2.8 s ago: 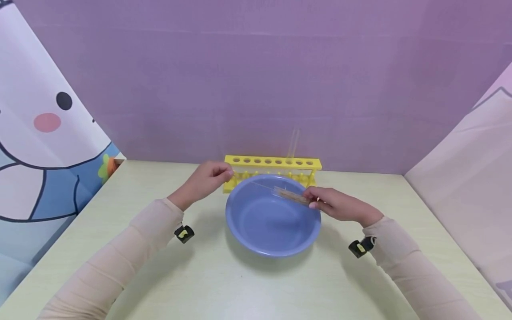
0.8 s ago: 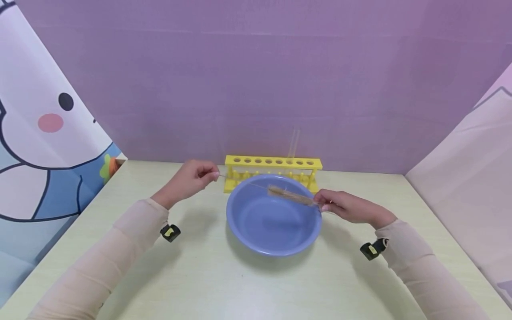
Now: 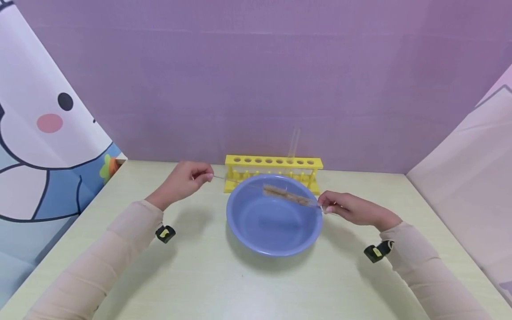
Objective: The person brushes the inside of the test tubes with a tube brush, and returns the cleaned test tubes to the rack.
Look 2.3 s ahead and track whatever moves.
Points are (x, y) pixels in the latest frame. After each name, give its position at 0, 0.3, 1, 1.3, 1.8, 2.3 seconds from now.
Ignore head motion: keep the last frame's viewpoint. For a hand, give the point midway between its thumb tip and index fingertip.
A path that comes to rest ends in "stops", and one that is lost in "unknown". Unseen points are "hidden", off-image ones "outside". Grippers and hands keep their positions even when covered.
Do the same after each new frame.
wire tube brush with brown bristles: (256, 186) (253, 185) (240, 181) (231, 184) (229, 176) (231, 172)
clear glass test tube: (306, 201) (306, 201) (312, 203) (321, 202) (319, 202) (315, 201)
left hand: (210, 180) (208, 178) (194, 174) (187, 174) (183, 169) (183, 165)
right hand: (322, 211) (322, 211) (330, 213) (338, 215) (336, 215) (330, 213)

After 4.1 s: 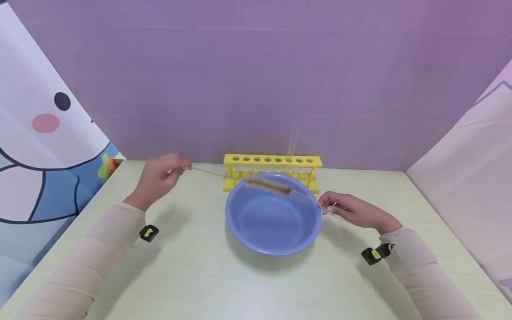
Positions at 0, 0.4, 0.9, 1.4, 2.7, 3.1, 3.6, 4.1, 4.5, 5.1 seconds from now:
wire tube brush with brown bristles: (237, 178) (240, 180) (240, 182) (239, 182) (254, 187) (258, 189) (262, 190) stops
left hand: (185, 168) (186, 169) (188, 170) (186, 168) (202, 173) (207, 176) (209, 179) (212, 179) (215, 183) (218, 187)
right hand: (322, 210) (324, 211) (323, 213) (322, 214) (317, 210) (315, 211) (315, 210) (313, 207) (312, 204) (309, 202)

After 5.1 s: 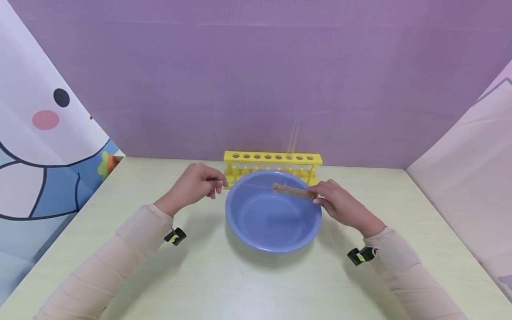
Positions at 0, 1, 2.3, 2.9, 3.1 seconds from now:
wire tube brush with brown bristles: (266, 187) (270, 188) (274, 189) stops
left hand: (219, 184) (228, 187) (234, 188) (239, 188) (240, 188)

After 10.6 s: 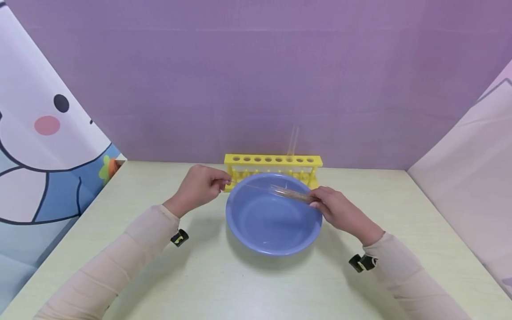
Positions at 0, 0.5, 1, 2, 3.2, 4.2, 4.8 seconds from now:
wire tube brush with brown bristles: (269, 188) (269, 189) (268, 190) (266, 190) (264, 189) (260, 188) (258, 188)
clear glass test tube: (296, 195) (298, 196) (300, 198) (303, 200) stops
left hand: (223, 182) (223, 182) (222, 181) (219, 181) (217, 180) (212, 178) (209, 177)
right hand: (308, 204) (311, 205) (313, 207) (317, 211) (318, 210) (321, 214) (323, 215)

